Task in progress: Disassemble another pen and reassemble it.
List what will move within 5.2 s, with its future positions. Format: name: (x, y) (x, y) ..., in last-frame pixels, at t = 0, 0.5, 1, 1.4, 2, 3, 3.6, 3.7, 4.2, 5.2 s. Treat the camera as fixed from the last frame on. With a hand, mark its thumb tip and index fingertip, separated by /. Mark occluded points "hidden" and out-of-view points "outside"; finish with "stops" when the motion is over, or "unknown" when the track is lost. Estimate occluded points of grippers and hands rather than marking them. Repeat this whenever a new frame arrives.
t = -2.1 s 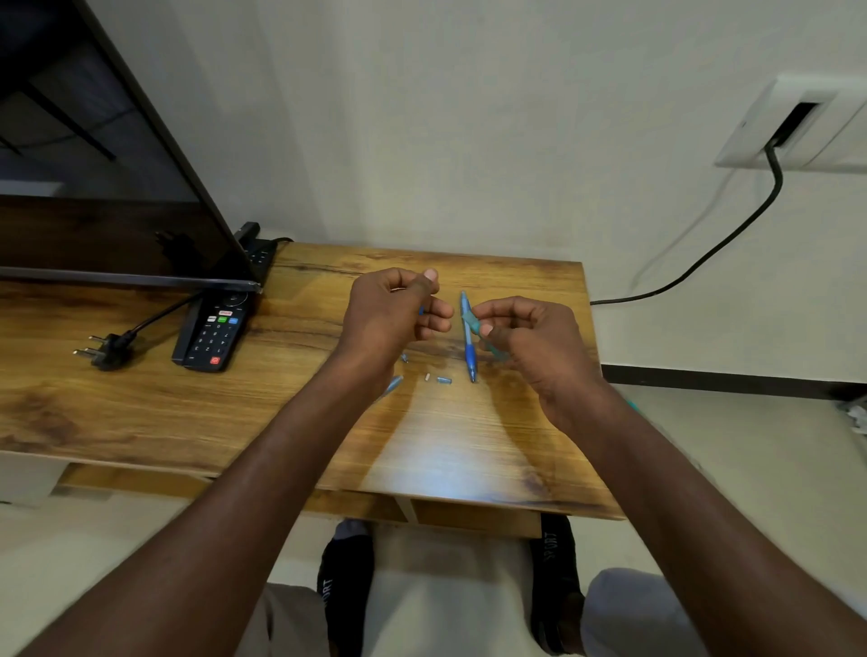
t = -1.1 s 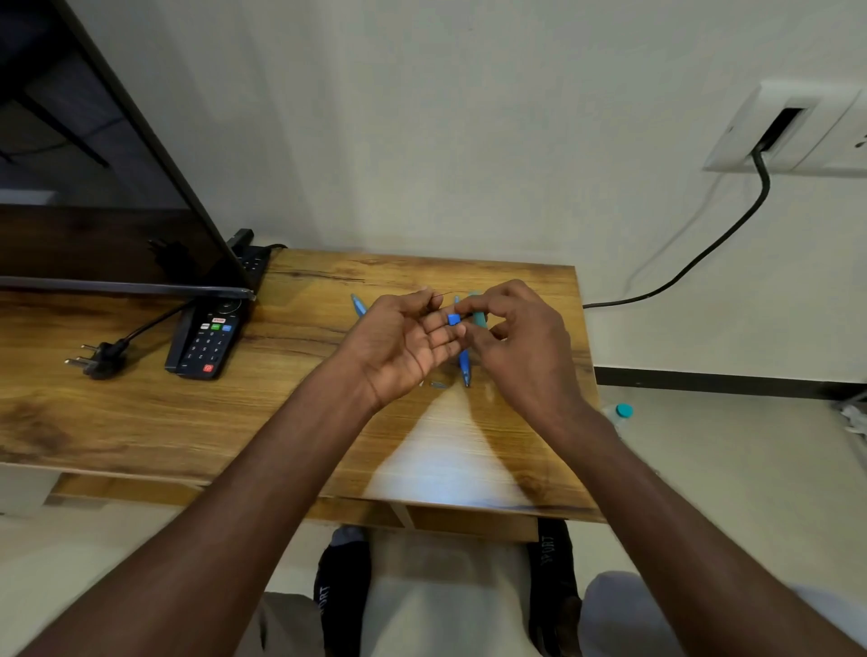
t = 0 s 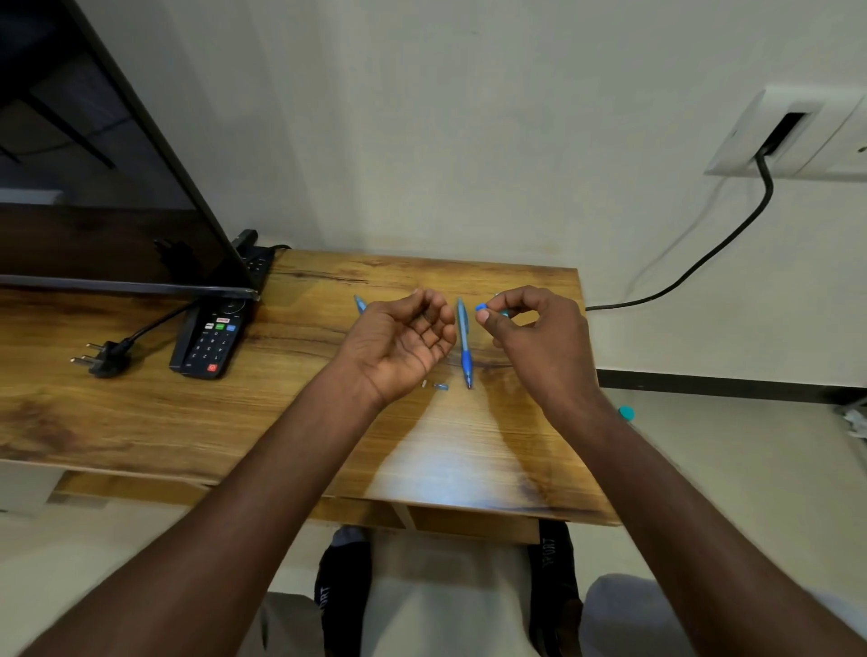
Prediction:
teal pencil lead case: (505, 313) (497, 311) (494, 347) (474, 320) (478, 341) (487, 361) (515, 403) stops
blue lead case cap: (482, 309) (473, 305) (464, 300) (456, 296) hidden (479, 326) (507, 368) stops
left hand: (433, 300)/(440, 297) (466, 296)/(472, 314) (468, 307)/(471, 318) (455, 299)/(457, 303) (462, 304)/(456, 311) (452, 313)/(465, 319) (443, 321)/(464, 310) (441, 317)/(462, 308) (435, 281)/(473, 314) (433, 289)/(443, 313)
right hand: (482, 308)/(487, 306) (477, 305)/(481, 302) (477, 313)/(473, 308) (470, 329)/(475, 299) (465, 337)/(469, 278) (472, 348)/(477, 317) (494, 365)/(507, 348) (495, 322)/(496, 321) (454, 334)/(455, 332) (472, 330)/(468, 330)

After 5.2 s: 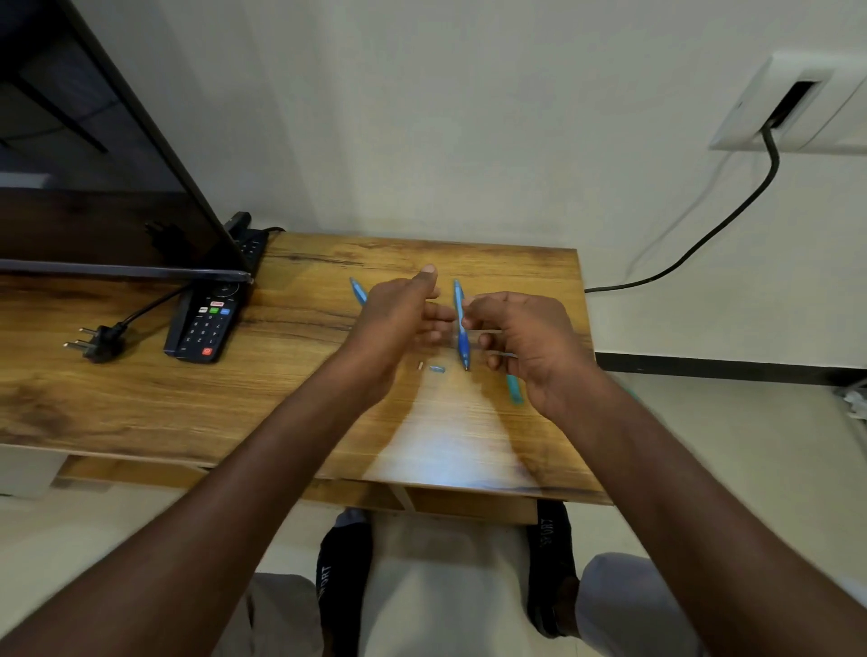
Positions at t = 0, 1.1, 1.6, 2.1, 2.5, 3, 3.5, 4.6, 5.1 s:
blue mechanical pencil: hidden (417, 354) (455, 338) (452, 341) (450, 344) (451, 335) (422, 325) (374, 350) (378, 353)
left hand: (428, 269)/(439, 294) (443, 317)/(446, 322) (474, 310)/(470, 301) (472, 311)/(466, 304) (471, 312)/(466, 305) (466, 304)/(464, 299) (432, 289)/(433, 285) (393, 309)/(393, 289) (401, 314)/(396, 294)
right hand: (468, 311)/(464, 311) (486, 274)/(482, 271) (506, 254)/(498, 259) (501, 253)/(494, 258) (490, 270)/(483, 273) (481, 281)/(475, 281) (490, 280)/(484, 272) (433, 363)/(432, 350) (420, 360)/(417, 352)

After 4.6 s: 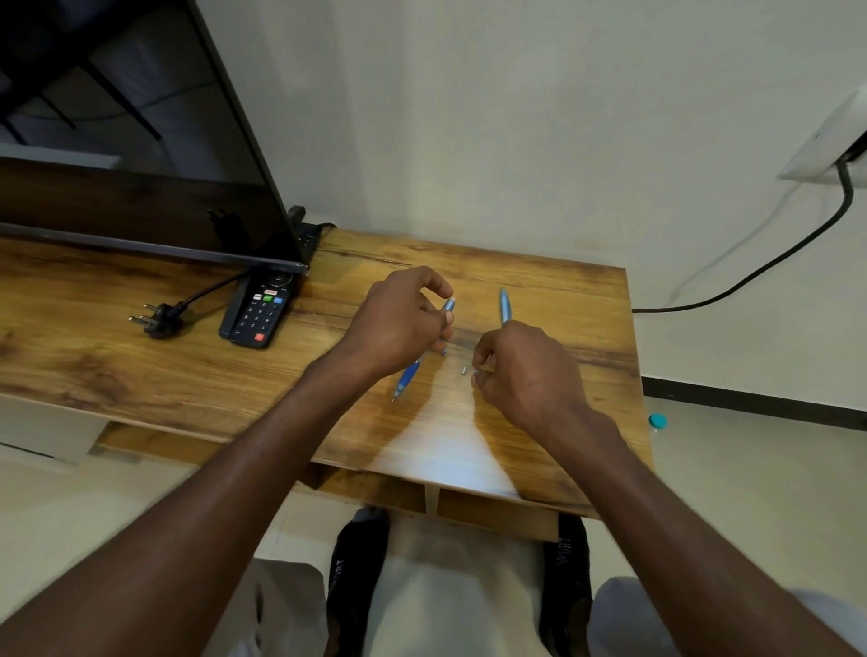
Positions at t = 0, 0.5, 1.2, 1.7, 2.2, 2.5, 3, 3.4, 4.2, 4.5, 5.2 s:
blue mechanical pencil: (423, 351) (426, 354) (436, 356) (472, 351) (477, 352) (480, 352) (482, 351) (482, 352) (478, 352) (471, 355) (460, 356)
tiny pencil eraser plug: (463, 370) (462, 375) (488, 339) (510, 309) (519, 297) (520, 296) (519, 296) (519, 297) (517, 300) hidden hidden
left hand: (446, 312)/(447, 292) (453, 318)/(449, 298) (457, 317)/(457, 301) (487, 314)/(491, 299) (494, 316)/(502, 300) (503, 318)/(506, 300) (506, 319)/(509, 298) (508, 320)/(510, 297) (503, 322)/(504, 303) (498, 327)/(496, 309) (482, 329)/(486, 304)
right hand: (478, 369)/(477, 356) (466, 365)/(463, 357) (478, 333)/(471, 334) (518, 314)/(506, 298) (525, 306)/(520, 294) (525, 303)/(519, 294) (527, 301)/(518, 294) (526, 300)/(517, 294) (526, 301)/(514, 294) (524, 306)/(513, 303) (516, 310)/(504, 306)

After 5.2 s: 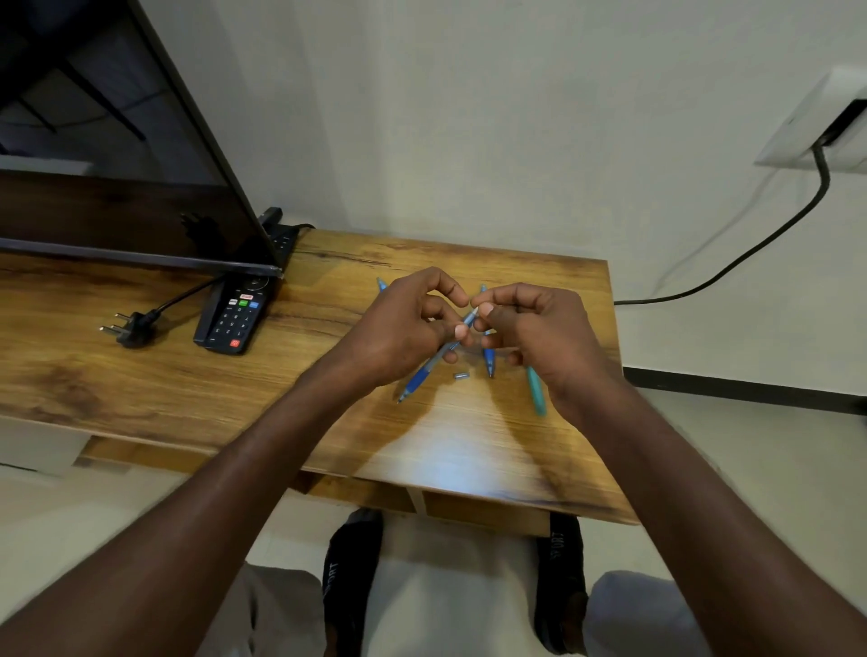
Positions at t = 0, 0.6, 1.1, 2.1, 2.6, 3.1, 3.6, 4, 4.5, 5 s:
blue mechanical pencil: (436, 356) (416, 348) (432, 350) (443, 352) (455, 338) (458, 330) (457, 330) (488, 321) (490, 319) (530, 325)
tiny pencil eraser plug: hidden (443, 294) (463, 295) hidden hidden hidden hidden hidden hidden hidden
small light blue pencil end cap: (462, 375) (478, 335) (493, 296) (500, 310) (489, 315) (487, 307) (494, 295) (521, 290) (527, 271) (562, 273)
left hand: (459, 328)/(461, 302) (433, 312)/(447, 287) (453, 314)/(450, 298) (472, 324)/(482, 321) (465, 317)/(477, 316) (482, 328)/(478, 319) (480, 310)/(471, 297) (489, 321)/(484, 333) (491, 319)/(486, 335) (513, 354)/(509, 367)
right hand: (491, 307)/(479, 303) (466, 372)/(453, 361) (508, 295)/(491, 289) (514, 312)/(502, 290) (504, 311)/(497, 291) (496, 304)/(493, 300) (496, 287)/(495, 292) (523, 275)/(522, 280) (528, 258)/(498, 274) (564, 260)/(550, 269)

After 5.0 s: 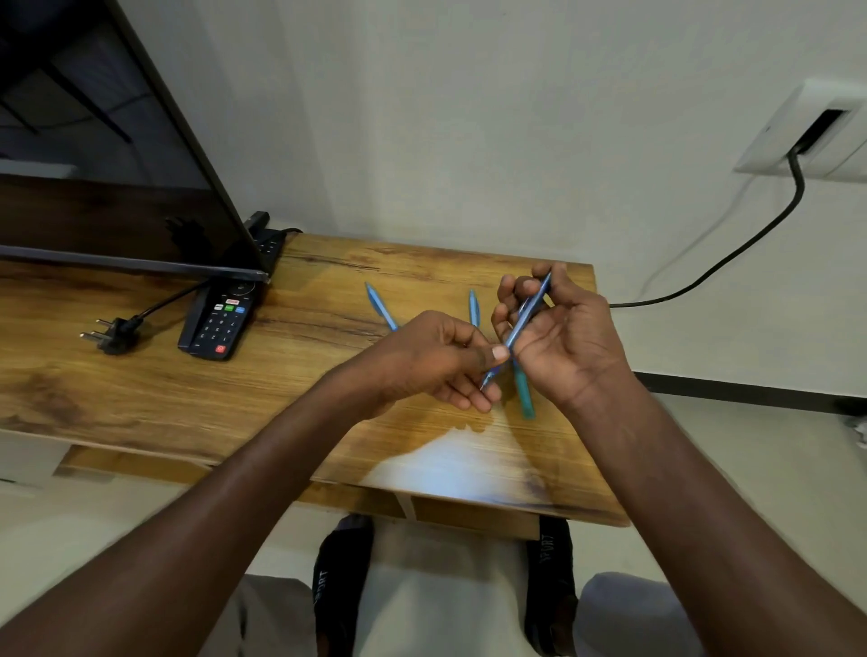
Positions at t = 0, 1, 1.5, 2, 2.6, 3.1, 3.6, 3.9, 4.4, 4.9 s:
blue mechanical pencil: (518, 329) (549, 306) (546, 306) (549, 305) (548, 307) (549, 312) stops
small light blue pencil end cap: (547, 278) (604, 275) (600, 279) (603, 278) (599, 275) (603, 279) stops
left hand: (500, 358)/(496, 371) (473, 327)/(480, 356) (470, 358)/(488, 348) (475, 364)/(490, 346) (474, 362)/(490, 346) (470, 366)/(490, 354) (471, 368)/(489, 356) (474, 369)/(490, 356) (473, 367)/(489, 356) (473, 362)/(488, 354)
right hand: (550, 265)/(536, 274) (605, 263)/(567, 295) (605, 262)/(572, 295) (607, 261)/(572, 293) (607, 255)/(574, 298) (609, 251)/(576, 307) (597, 257)/(576, 309) stops

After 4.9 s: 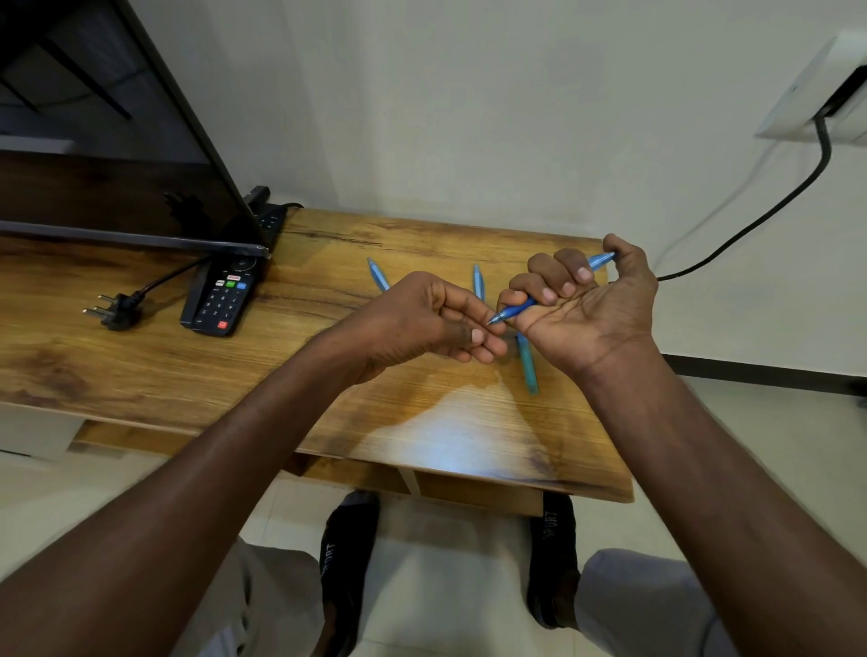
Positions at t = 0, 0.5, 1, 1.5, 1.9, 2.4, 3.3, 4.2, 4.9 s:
small light blue pencil end cap: (608, 256) (603, 252) (601, 249) (601, 246) (603, 248) (591, 239) (598, 248) stops
right hand: (603, 233)/(583, 280) (601, 232)/(580, 275) (604, 233)/(576, 272) (605, 233)/(578, 271) (605, 235)/(578, 272) (596, 227)/(571, 267) (601, 237)/(578, 274) stops

